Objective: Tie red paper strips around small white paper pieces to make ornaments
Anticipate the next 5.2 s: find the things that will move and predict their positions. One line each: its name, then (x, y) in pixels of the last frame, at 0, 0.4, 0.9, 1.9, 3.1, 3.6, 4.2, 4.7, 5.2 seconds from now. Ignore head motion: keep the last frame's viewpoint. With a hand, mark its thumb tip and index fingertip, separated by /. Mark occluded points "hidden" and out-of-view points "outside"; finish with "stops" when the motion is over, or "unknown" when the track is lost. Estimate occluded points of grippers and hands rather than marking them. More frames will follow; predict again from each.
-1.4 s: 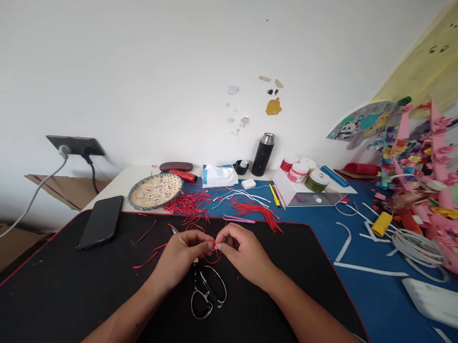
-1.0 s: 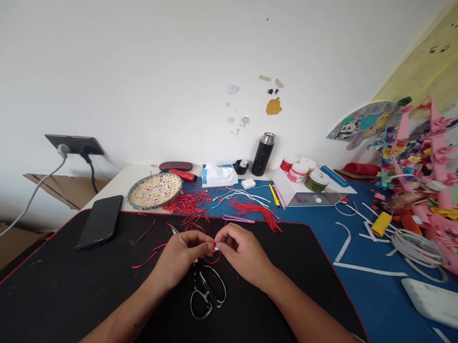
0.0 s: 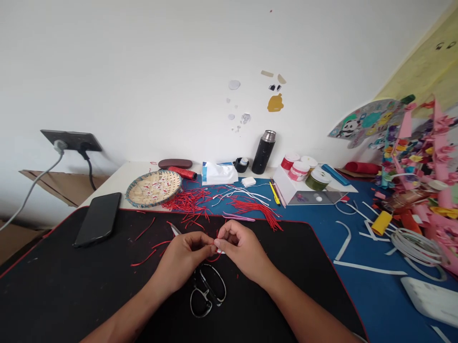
white paper piece tied with red strip: (217, 250) (216, 249) (216, 247) (215, 247) (213, 247) (214, 246) (215, 246) (215, 241) (214, 235)
left hand: (220, 246)/(218, 251) (219, 245)/(216, 251) (218, 243)/(216, 249) (218, 244)/(216, 247) (214, 242)/(214, 246) (215, 243)/(215, 248) (214, 243)/(216, 249) (215, 238)/(218, 242) (210, 230)/(210, 238)
right hand: (216, 242)/(219, 239) (216, 244)/(212, 240) (218, 245)/(214, 236) (218, 244)/(213, 241) (213, 247)/(214, 250) (214, 249)/(216, 249) (217, 240)/(216, 244) (220, 234)/(217, 239) (222, 233)/(219, 238)

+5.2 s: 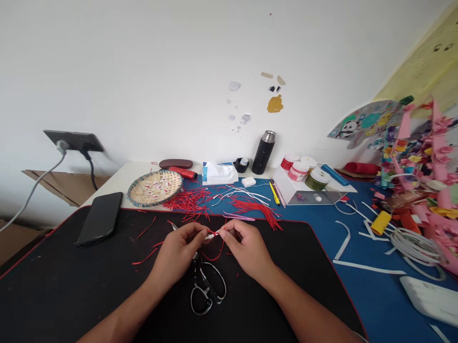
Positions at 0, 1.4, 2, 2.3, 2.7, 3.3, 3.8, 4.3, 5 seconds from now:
left hand: (210, 229)/(211, 237) (199, 220)/(200, 224) (208, 225)/(210, 231) (207, 222)/(204, 220) (222, 239)/(218, 253) (221, 241)/(217, 255) (221, 238)/(214, 252) (220, 241)/(215, 251) (218, 242)/(215, 249)

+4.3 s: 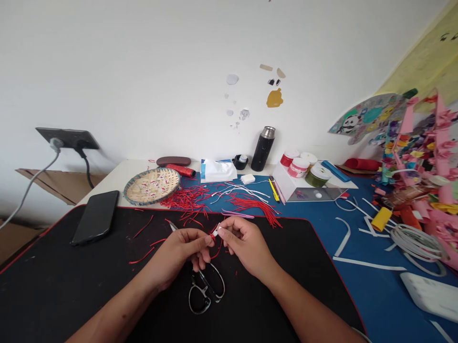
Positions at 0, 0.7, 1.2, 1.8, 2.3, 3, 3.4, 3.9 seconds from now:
left hand: (217, 240)/(213, 249) (215, 241)/(213, 248) (216, 240)/(213, 249) (218, 240)/(214, 250) (216, 234)/(213, 244) (219, 237)/(215, 238) (217, 233)/(215, 226) (217, 234)/(214, 233)
right hand: (218, 229)/(218, 232) (218, 228)/(217, 232) (220, 226)/(218, 226) (220, 229)/(220, 232) (217, 228)/(215, 231) (216, 235)/(216, 239) (213, 239)/(213, 244) (215, 242)/(212, 246)

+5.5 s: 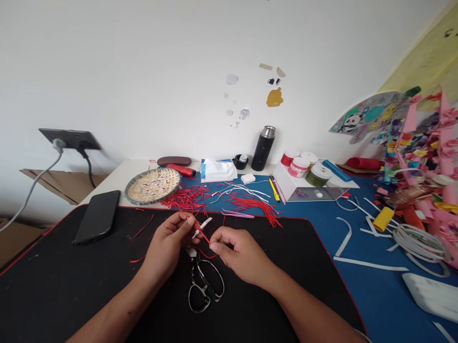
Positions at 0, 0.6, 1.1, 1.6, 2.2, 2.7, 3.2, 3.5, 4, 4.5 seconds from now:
white paper piece tied with red strip: (200, 230) (203, 233) (210, 244) (215, 234) (215, 235) (215, 235) (215, 236) (215, 235) (215, 235) (210, 232)
left hand: (199, 218)/(195, 224) (204, 222)/(201, 229) (214, 229)/(210, 238) (219, 238)/(213, 241) (219, 237)/(214, 241) (220, 238)/(216, 243) (219, 238)/(215, 242) (219, 238)/(215, 242) (220, 239)/(215, 243) (215, 234)/(211, 237)
right hand: (212, 246)/(212, 252) (212, 237)/(210, 241) (211, 234)/(215, 240) (217, 228)/(219, 234) (216, 228)/(218, 235) (216, 229)/(218, 234) (216, 230)/(217, 235) (216, 230)/(218, 234) (215, 231)/(217, 236) (210, 236)/(212, 238)

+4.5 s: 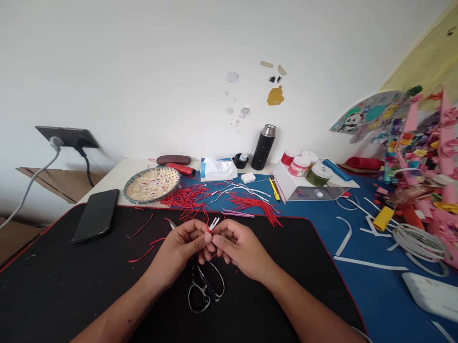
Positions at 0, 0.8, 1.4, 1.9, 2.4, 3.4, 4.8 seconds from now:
white paper piece tied with red strip: (210, 232) (208, 242) (210, 239) (207, 234) (204, 236) (202, 233) (211, 234)
left hand: (215, 234)/(211, 236) (210, 229)/(209, 239) (214, 233)/(210, 236) (210, 226)/(206, 236) (211, 226)/(204, 233) (204, 222)/(199, 230) (213, 233)/(213, 232)
right hand: (210, 236)/(212, 238) (208, 244)/(210, 249) (208, 246)/(212, 251) (208, 242)/(213, 252) (208, 245)/(216, 258) (205, 243)/(213, 256) (213, 228)/(215, 236)

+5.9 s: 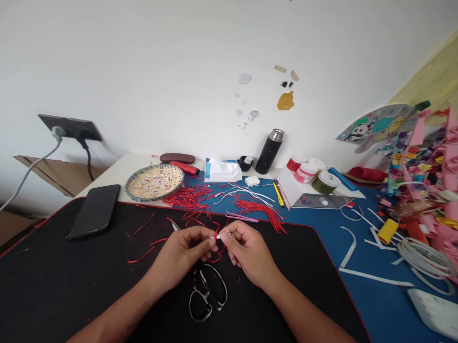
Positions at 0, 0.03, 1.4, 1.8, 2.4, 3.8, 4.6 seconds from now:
white paper piece tied with red strip: (216, 237) (216, 237) (212, 235) (212, 235) (207, 231) (200, 222) (211, 237)
pink tweezers: (242, 218) (242, 218) (242, 218) (242, 218) (242, 218) (224, 240) (237, 228)
left hand: (220, 240)/(220, 243) (220, 240)/(220, 243) (215, 233)/(213, 233) (215, 233)/(214, 232) (210, 228)/(209, 227) (202, 219)/(201, 221) (214, 231)/(214, 233)
right hand: (220, 232)/(221, 239) (220, 232)/(221, 239) (219, 236)/(218, 241) (219, 235)/(220, 243) (217, 239)/(220, 245) (218, 235)/(222, 238) (227, 224)/(226, 227)

